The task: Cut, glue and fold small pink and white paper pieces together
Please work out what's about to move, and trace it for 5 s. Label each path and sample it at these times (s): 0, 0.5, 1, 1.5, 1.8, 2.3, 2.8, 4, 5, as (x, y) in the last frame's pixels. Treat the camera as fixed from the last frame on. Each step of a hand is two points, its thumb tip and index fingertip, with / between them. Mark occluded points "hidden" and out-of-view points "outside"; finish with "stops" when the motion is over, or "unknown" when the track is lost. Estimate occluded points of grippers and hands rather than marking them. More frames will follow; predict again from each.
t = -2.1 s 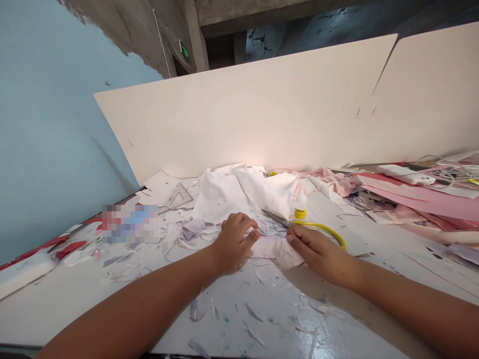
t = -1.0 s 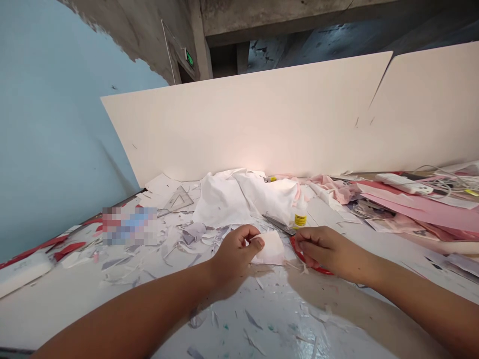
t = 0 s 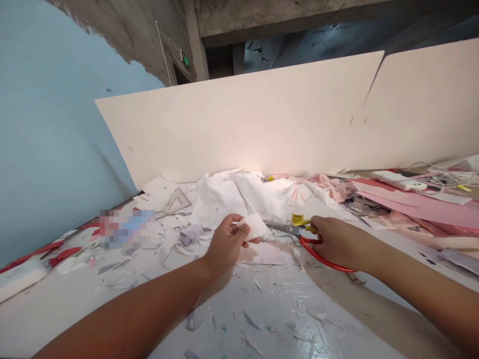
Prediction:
small white paper piece: (254, 226) (247, 208) (253, 190) (264, 179) (267, 181) (268, 185) (272, 189) (269, 187) (268, 189)
scissors with red and yellow handles: (307, 238) (312, 223) (315, 219) (316, 223) (314, 227) (309, 228) (311, 228) (306, 231) (304, 237)
left hand: (251, 223)/(245, 223) (242, 205)/(237, 204) (251, 188)/(248, 188) (257, 175)/(254, 176) (262, 176)/(258, 177) (264, 180)/(259, 182) (268, 184)/(264, 187) (263, 182)/(260, 182) (263, 185)/(259, 183)
right hand: (311, 244)/(321, 242) (310, 231)/(313, 242) (299, 225)/(297, 233) (320, 236)/(293, 235) (321, 234)/(292, 243) (317, 236)/(300, 249) (311, 228)/(306, 252) (302, 228)/(302, 256) (315, 237)/(285, 254)

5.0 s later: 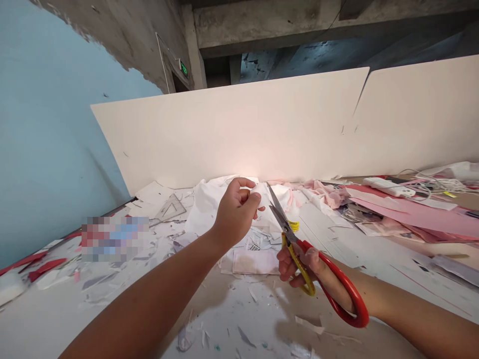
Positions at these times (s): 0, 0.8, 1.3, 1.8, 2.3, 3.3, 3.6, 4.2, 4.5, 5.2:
small white paper piece: (263, 196) (274, 207) (274, 207) (274, 207) (276, 209) (292, 241) (293, 251) (261, 196) (259, 191) (264, 195)
scissors with red and yellow handles: (299, 247) (302, 244) (303, 242) (304, 240) (307, 234) (316, 220) (311, 225) (311, 225) (309, 232) (303, 239)
left hand: (258, 193)/(253, 191) (268, 206)/(264, 198) (269, 207)/(265, 199) (268, 206)/(264, 199) (273, 212)/(269, 201) (290, 239)/(283, 233) (295, 249)/(291, 252) (260, 197)/(258, 204) (257, 192)/(256, 198) (263, 193)/(261, 200)

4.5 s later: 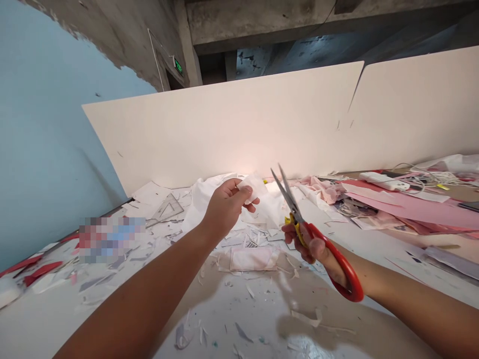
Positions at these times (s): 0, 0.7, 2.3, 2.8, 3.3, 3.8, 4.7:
small white paper piece: (254, 188) (259, 192) (265, 201) (253, 190) (253, 189) (258, 195) (259, 195)
scissors with red and yellow handles: (304, 228) (298, 235) (306, 226) (297, 240) stops
left hand: (252, 189)/(251, 195) (258, 191)/(256, 197) (267, 205)/(265, 206) (258, 195)/(256, 195) (256, 194)/(254, 194) (263, 200)/(260, 203) (261, 201)/(259, 203)
right hand: (311, 237)/(285, 234) (310, 241)/(286, 248) (294, 234)/(283, 233) (300, 236)/(285, 263) (304, 233)/(283, 258) (304, 232)/(282, 255) (300, 231)/(288, 259)

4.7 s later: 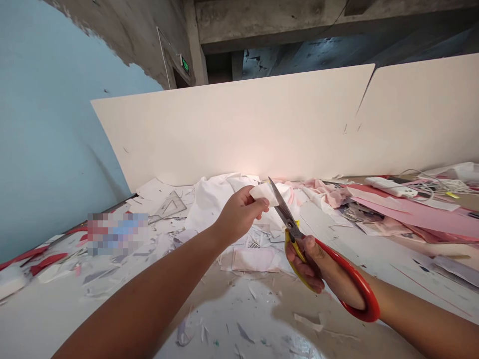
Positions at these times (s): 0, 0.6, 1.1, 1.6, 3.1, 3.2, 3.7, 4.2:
small white paper piece: (264, 195) (262, 196) (261, 196) (262, 199) (266, 204) (266, 204) (265, 204) (273, 212)
scissors with red and yellow handles: (302, 240) (301, 243) (300, 242) hidden (300, 244) (300, 244) (300, 244) (308, 231)
left hand: (267, 201)/(264, 204) (270, 199)/(262, 207) (271, 201)/(263, 208) (273, 205)/(268, 211) (276, 212)/(271, 216) (276, 211)/(272, 216) (275, 210)/(271, 215) (284, 224)/(277, 229)
right hand: (306, 234)/(292, 261) (301, 238)/(295, 266) (319, 242)/(284, 261) unknown

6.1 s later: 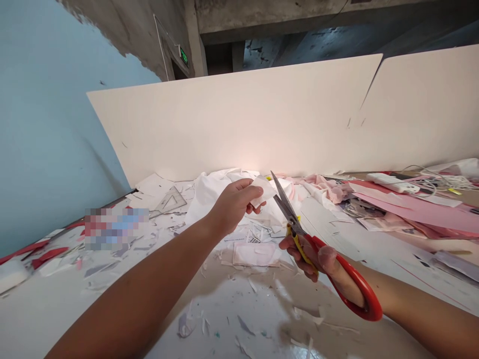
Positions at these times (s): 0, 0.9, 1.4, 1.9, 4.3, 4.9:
left hand: (260, 192)/(250, 199) (266, 197)/(261, 204) (267, 197)/(263, 204) (267, 195)/(263, 202) (276, 206)/(270, 214) (276, 204)/(269, 213)

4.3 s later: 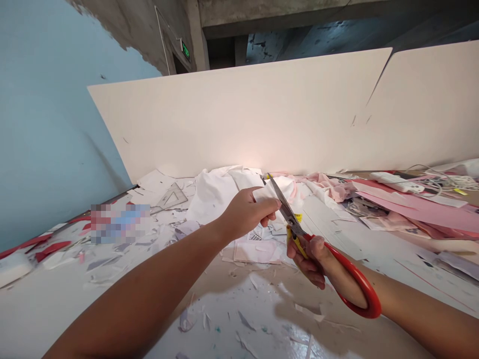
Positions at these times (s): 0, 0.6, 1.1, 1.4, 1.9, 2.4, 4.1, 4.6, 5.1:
left hand: (279, 203)/(273, 211) (279, 202)/(272, 211) (276, 198)/(269, 212) (270, 198)/(265, 210) (273, 202)/(269, 214) (274, 204)/(268, 215) stops

